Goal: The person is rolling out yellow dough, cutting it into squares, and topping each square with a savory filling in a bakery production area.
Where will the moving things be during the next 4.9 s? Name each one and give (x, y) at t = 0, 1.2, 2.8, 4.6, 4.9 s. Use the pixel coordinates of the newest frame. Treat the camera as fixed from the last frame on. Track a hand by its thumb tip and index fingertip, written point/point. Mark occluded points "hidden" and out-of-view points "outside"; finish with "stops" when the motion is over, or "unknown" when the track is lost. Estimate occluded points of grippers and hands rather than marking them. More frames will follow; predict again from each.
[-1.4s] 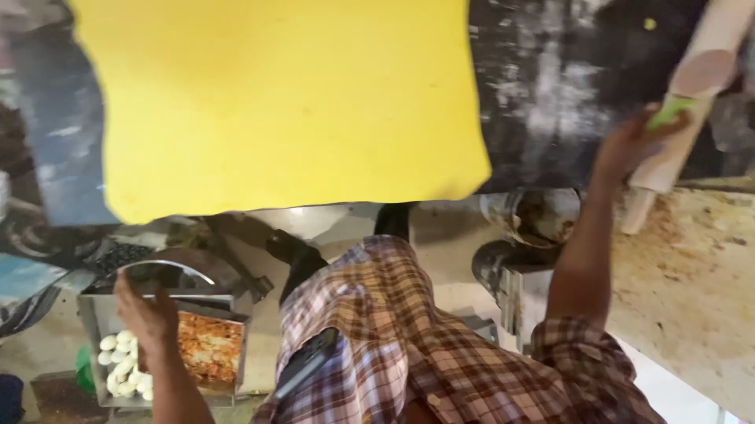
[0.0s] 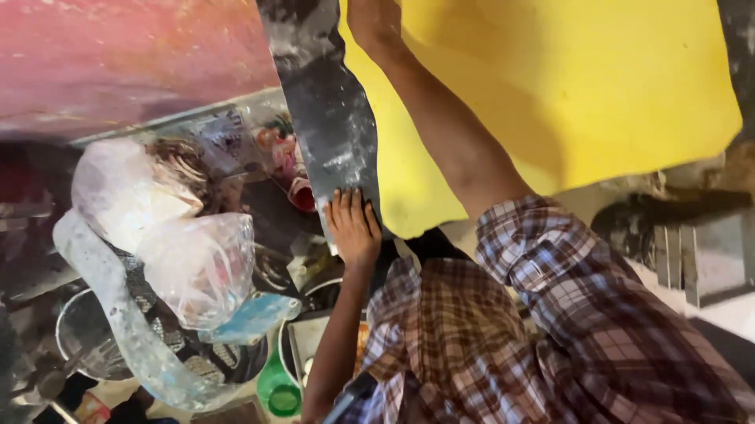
wheel cutter with green handle: hidden (544, 248) (484, 239) (609, 114) (592, 129)
bunch of yellow dough trimmings: hidden (373, 228) hidden (348, 228) (389, 210)
left hand: (365, 200)/(354, 186) (385, 232)/(365, 222) unknown
right hand: outside/(360, 7) (564, 273)/(559, 243) (511, 236)/(487, 223) (635, 135)/(620, 128) (620, 151)/(606, 142)

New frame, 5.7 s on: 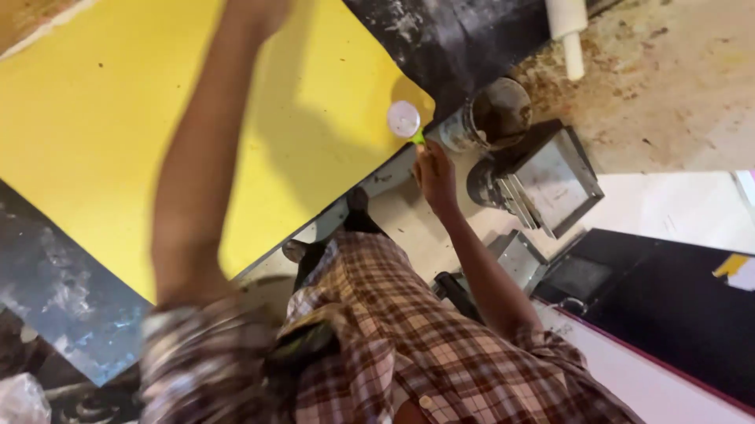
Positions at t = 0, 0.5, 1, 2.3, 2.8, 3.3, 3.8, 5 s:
wheel cutter with green handle: (407, 124) (294, 145) (117, 190) hidden (124, 107) (160, 167) (240, 257) hidden
right hand: (418, 150)/(413, 150) (313, 164)/(308, 162) (145, 211)/(140, 201) (123, 77)/(125, 81) (134, 118)/(133, 100) (177, 186)/(174, 157) (256, 276)/(253, 254) (148, 49)/(162, 59)

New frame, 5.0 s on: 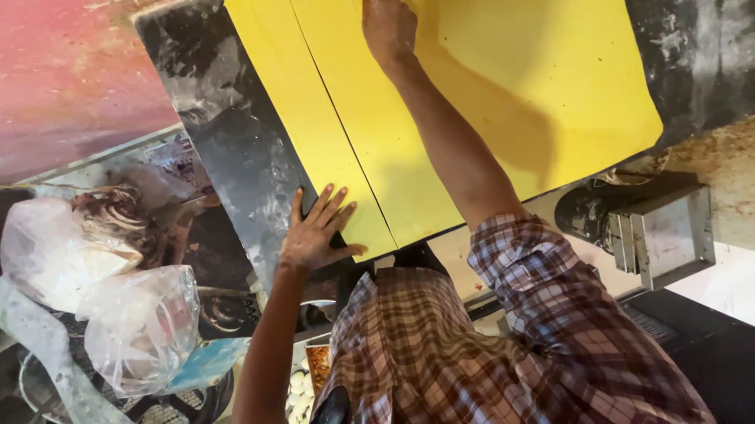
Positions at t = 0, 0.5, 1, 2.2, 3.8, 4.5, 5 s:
wheel cutter with green handle: hidden (406, 79) (437, 173) outside hidden (485, 73) (527, 203)
left hand: (362, 254)/(352, 203) (383, 254)/(369, 205) (389, 251)/(380, 221) (330, 225)/(290, 200) (330, 236)/(294, 215) (332, 236)/(298, 215) (359, 243)/(325, 218)
right hand: outside/(376, 8) (412, 107)/(425, 75) (443, 197)/(452, 173) outside unknown

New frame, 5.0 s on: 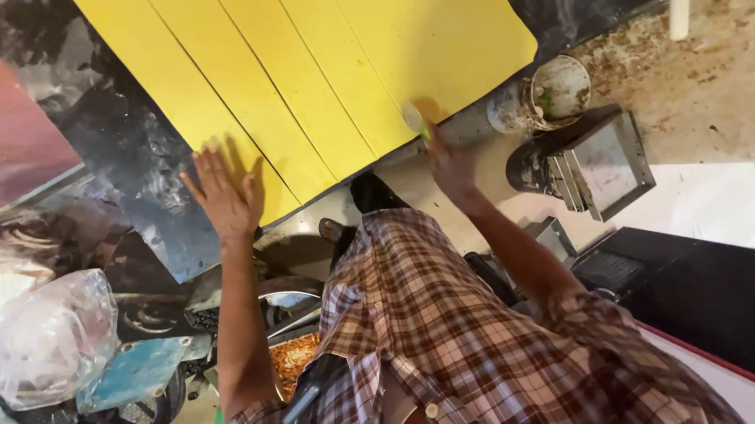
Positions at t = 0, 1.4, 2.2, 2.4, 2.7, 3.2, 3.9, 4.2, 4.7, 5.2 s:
wheel cutter with green handle: (416, 120) hidden (449, 94) (469, 132) outside outside outside (488, 119) hidden hidden
left hand: (246, 169)/(208, 147) (279, 170)/(246, 146) (281, 167)/(253, 143) (281, 164)/(247, 140) (300, 142)/(271, 111) (299, 142)/(271, 114) (304, 142)/(278, 115) (304, 141)/(279, 114) (302, 146)/(276, 121) (308, 150)/(281, 124)
right hand: (429, 146)/(432, 120) outside (458, 121)/(465, 91) (478, 157)/(489, 133) outside outside (422, 23)/outside (497, 144)/(504, 116) outside unknown

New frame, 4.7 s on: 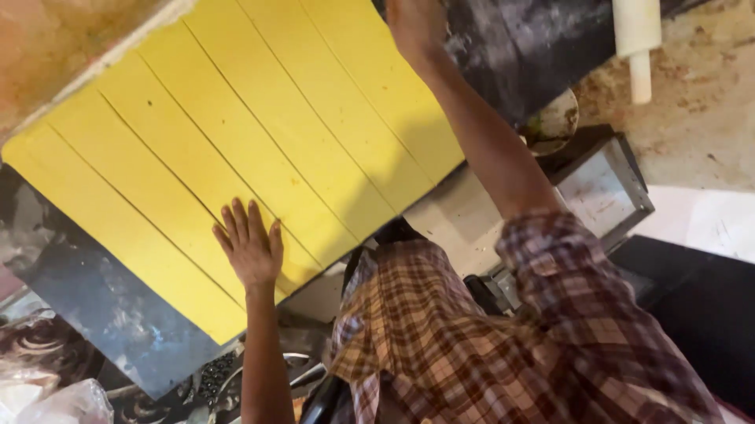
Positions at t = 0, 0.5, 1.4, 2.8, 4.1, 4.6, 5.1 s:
wheel cutter with green handle: hidden hidden (428, 74) (579, 61) hidden hidden (189, 311)
narrow yellow dough strip: hidden hidden (411, 61) (438, 95) hidden hidden hidden
left hand: (276, 223)/(251, 202) (282, 227)/(256, 205) (289, 230)/(264, 208) (462, 79)/(466, 65) (323, 347)/(300, 351) (360, 376)/(347, 380) (334, 345)/(317, 349)

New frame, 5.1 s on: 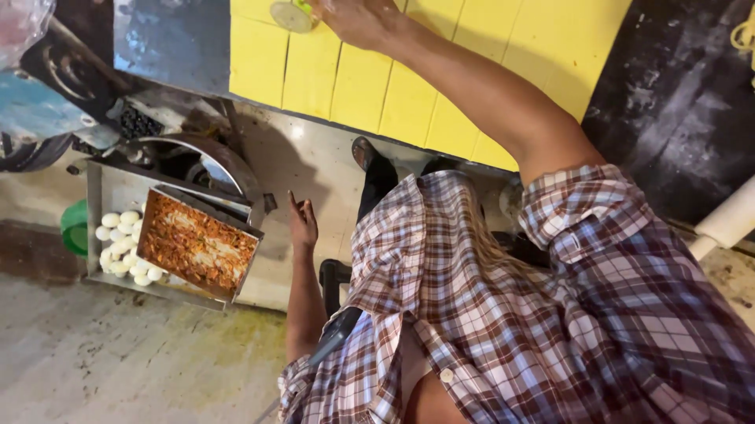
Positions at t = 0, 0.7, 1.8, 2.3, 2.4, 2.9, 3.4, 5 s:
wheel cutter with green handle: (295, 14) (423, 71) (507, 28) outside outside outside outside hidden
left hand: (309, 200)/(288, 189) (349, 205)/(326, 192) (386, 87)/(364, 56) (408, 63)/(383, 29) (409, 62)/(385, 28) (405, 68)/(381, 32) (402, 78)/(379, 44) (404, 82)/(392, 41)
right hand: (315, 10)/(310, 3) (450, 74)/(439, 55) (535, 37)/(536, 18) unknown

